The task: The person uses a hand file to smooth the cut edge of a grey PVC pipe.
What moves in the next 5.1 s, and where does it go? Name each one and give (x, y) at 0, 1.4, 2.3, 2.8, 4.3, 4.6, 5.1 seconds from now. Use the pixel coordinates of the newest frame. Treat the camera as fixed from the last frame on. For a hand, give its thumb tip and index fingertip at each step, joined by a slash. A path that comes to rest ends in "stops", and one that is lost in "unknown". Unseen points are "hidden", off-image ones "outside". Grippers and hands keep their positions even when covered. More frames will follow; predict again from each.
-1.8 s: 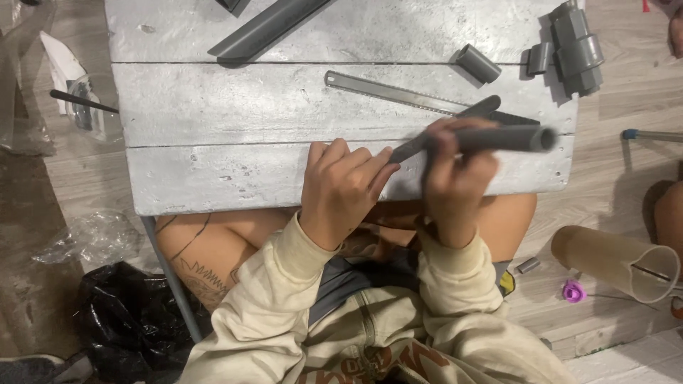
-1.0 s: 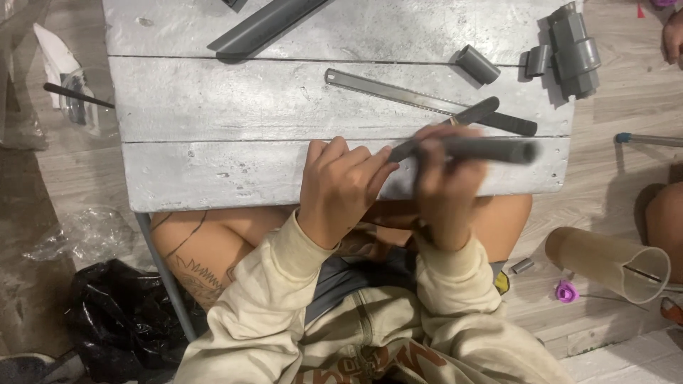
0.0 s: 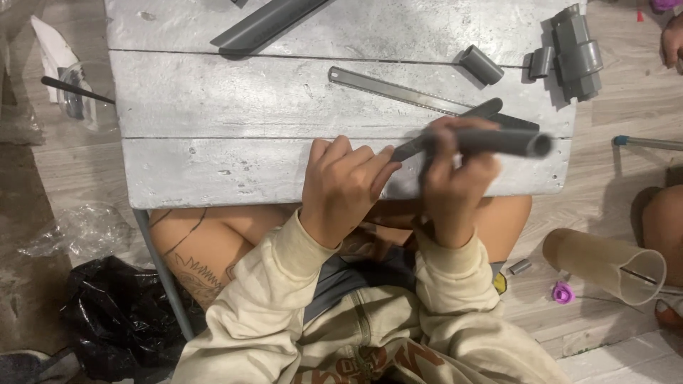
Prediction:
short grey PVC pipe: (488, 141) (480, 155) (480, 157) (465, 164) (519, 147) (528, 142) (476, 167)
dark flat hand file: (442, 131) (443, 130) (445, 131) (466, 130) (446, 136) stops
right hand: (444, 129)/(449, 122) (430, 145)/(439, 140) (435, 147)/(438, 143) (420, 149)/(430, 145) (475, 130)/(486, 127) (479, 128)/(489, 128) (428, 154)/(439, 152)

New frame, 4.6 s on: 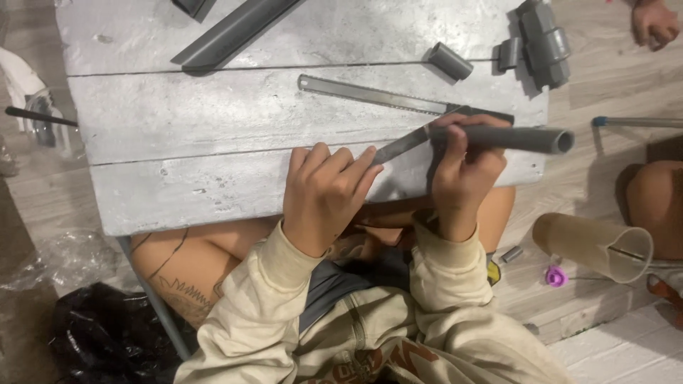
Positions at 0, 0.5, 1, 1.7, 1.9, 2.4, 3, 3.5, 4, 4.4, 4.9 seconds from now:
short grey PVC pipe: (502, 137) (453, 165) (463, 157) (465, 155) (468, 154) (505, 131) (503, 131) (474, 156) (511, 132) (492, 153) (517, 133)
dark flat hand file: (424, 134) (420, 137) stops
right hand: (453, 126)/(463, 125) (405, 155)/(416, 152) (421, 144)/(425, 145) (418, 147)/(423, 145) (434, 134)/(445, 132) (457, 121)/(464, 123) (455, 127)/(461, 127) (426, 145)/(437, 147) (468, 120)/(474, 126) (445, 136)/(458, 135) (472, 119)/(478, 121)

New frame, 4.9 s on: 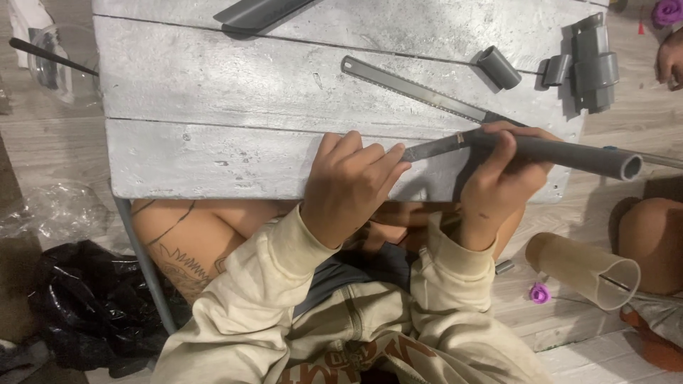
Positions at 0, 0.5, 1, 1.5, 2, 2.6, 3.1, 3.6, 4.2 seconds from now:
short grey PVC pipe: (553, 153) (519, 167) (541, 156) (534, 156) (509, 168) (513, 168) (548, 153) (505, 145) (485, 148)
left hand: (407, 167)/(401, 147) (405, 168)/(402, 147) (404, 168)/(400, 148) (405, 166)/(403, 145) (405, 164)/(400, 145) (405, 164)/(400, 145) (409, 159)/(406, 139) (414, 170)/(422, 137) (426, 187)/(443, 141)
right hand: (509, 130)/(514, 133) (464, 148)/(476, 150) (493, 138)/(500, 138) (485, 138)/(494, 136) (460, 149)/(469, 151) (476, 140)/(484, 139) (503, 131)/(506, 137) (525, 147)/(500, 136) (491, 155)/(481, 137)

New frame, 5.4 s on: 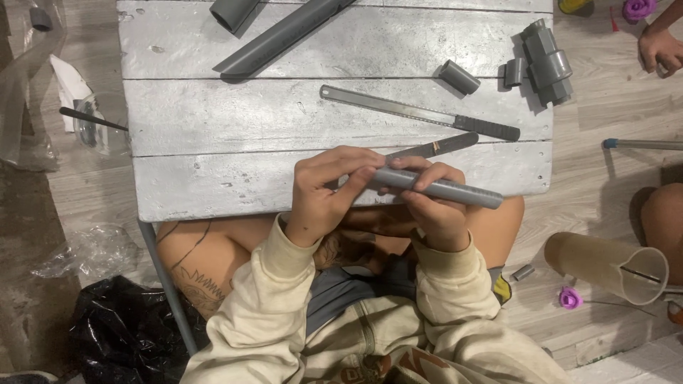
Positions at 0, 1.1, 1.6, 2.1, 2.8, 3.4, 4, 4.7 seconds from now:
short grey PVC pipe: (438, 188) (380, 176) (402, 182) (390, 175) (402, 162) (404, 162) (401, 166) (360, 180)
dark flat hand file: (425, 149) (425, 149) (419, 152) (358, 110) (381, 113) (382, 113) (382, 116) (372, 88)
left hand: (372, 169)/(379, 162) (343, 161)/(345, 117) (379, 170)/(375, 146) (326, 145)/(321, 141) (344, 154)/(354, 123) (348, 158)/(356, 127) (343, 158)/(353, 127) (332, 154)/(351, 112)
right hand: (410, 193)/(418, 188) (380, 199)/(377, 160) (392, 205)/(395, 162) (384, 196)/(388, 153) (397, 181)/(403, 135) (400, 182)/(403, 137) (398, 184)/(404, 138) (355, 205)/(369, 163)

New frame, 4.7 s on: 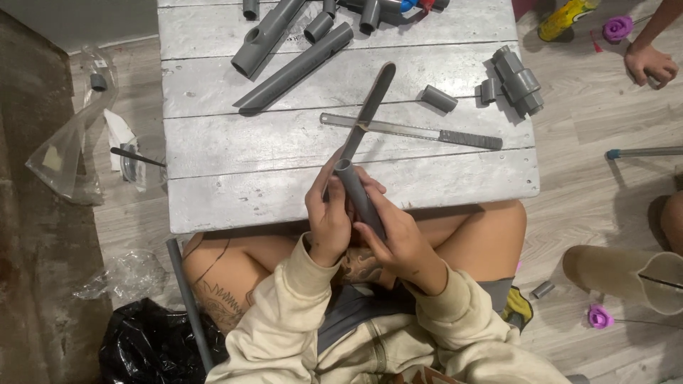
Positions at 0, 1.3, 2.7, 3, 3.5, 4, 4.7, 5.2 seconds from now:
short grey PVC pipe: (362, 203) (373, 211) (355, 215) (366, 227) (370, 227) (371, 222) (365, 213) (350, 203)
dark flat hand file: (362, 125) (409, 193) (386, 198) (386, 192) (384, 190) (389, 185) (383, 181) (408, 171)
left hand: (333, 178)/(349, 146) (392, 211)/(387, 205) (374, 214)/(383, 203) (389, 227)/(392, 220) (396, 225)/(399, 208) (393, 224)/(393, 202) (385, 213)/(389, 196) (372, 202)/(371, 168)
right hand: (360, 225)/(368, 186) (437, 215)/(420, 188) (406, 231)/(391, 196) (404, 231)/(395, 194) (404, 225)/(393, 186) (410, 220)/(397, 182) (402, 221)/(393, 181) (421, 211)/(411, 171)

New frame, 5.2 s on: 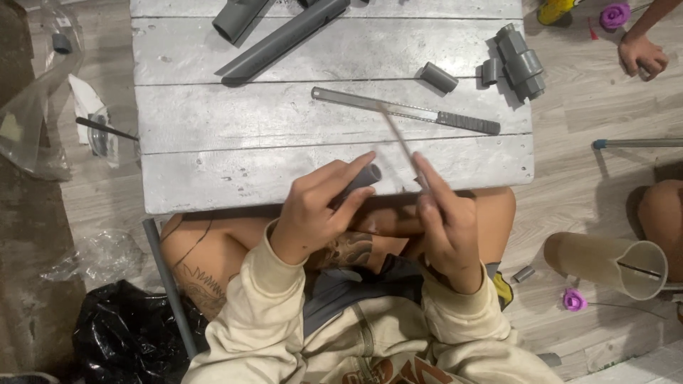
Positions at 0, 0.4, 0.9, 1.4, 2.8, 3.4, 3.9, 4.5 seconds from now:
short grey PVC pipe: (348, 190) (360, 196) (357, 195) (359, 203) (344, 200) (349, 196) (346, 194) (363, 218)
dark flat hand file: (410, 158) (384, 163) (379, 164) (377, 168) (372, 179) (406, 164) (375, 174) (379, 181)
left hand: (371, 190)/(372, 154) (384, 195)/(384, 173) (373, 193)/(376, 169) (374, 196)/(373, 177) (365, 188)/(365, 179) (371, 194)/(374, 165) (365, 188)/(365, 169) (387, 214)/(372, 214)
right hand: (422, 200)/(414, 158) (400, 206)/(390, 165) (396, 211)/(387, 167) (393, 211)/(388, 167) (397, 215)/(387, 176) (423, 205)/(414, 165) (400, 211)/(388, 174) (400, 219)/(387, 183)

